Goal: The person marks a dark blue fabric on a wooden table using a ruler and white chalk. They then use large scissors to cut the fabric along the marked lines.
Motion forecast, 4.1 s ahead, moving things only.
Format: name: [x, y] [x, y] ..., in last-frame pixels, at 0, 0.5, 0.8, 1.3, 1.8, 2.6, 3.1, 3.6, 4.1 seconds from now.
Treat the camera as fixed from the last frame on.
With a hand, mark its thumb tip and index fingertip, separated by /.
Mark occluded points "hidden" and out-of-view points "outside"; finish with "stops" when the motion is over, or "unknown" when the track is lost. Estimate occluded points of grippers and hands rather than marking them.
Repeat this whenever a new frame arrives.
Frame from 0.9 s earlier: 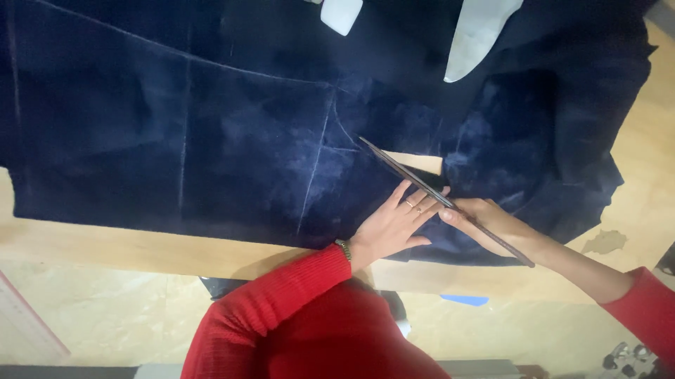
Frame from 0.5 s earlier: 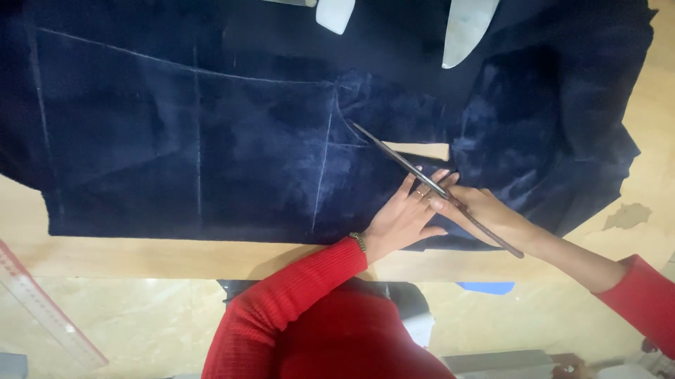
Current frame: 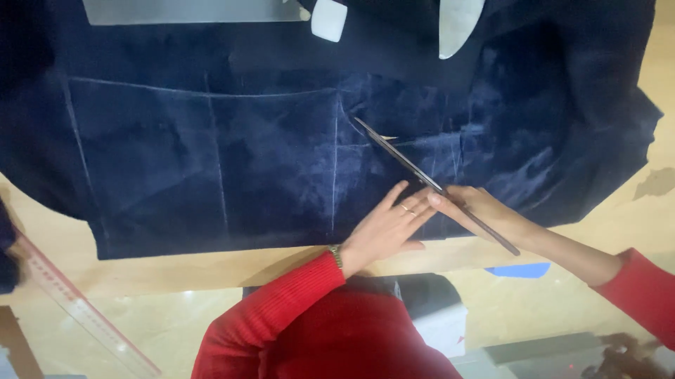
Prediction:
large metal scissors: [435, 186] [416, 193] [399, 190] [383, 196] [374, 196] [388, 187] [441, 115] [417, 69] [417, 64]
left hand: [427, 249]/[439, 206] [410, 247]/[420, 202] [413, 245]/[420, 204] [406, 236]/[423, 204] [406, 239]/[425, 204] [404, 247]/[424, 206] [390, 167]/[359, 120] [390, 156]/[355, 109] [389, 156]/[355, 107]
right hand: [426, 194]/[435, 214] [411, 196]/[423, 231] [388, 192]/[390, 213] [376, 200]/[366, 223] [373, 203]/[364, 203] [383, 187]/[376, 203] [446, 128]/[427, 135] [434, 91]/[419, 89] [432, 78]/[444, 76]

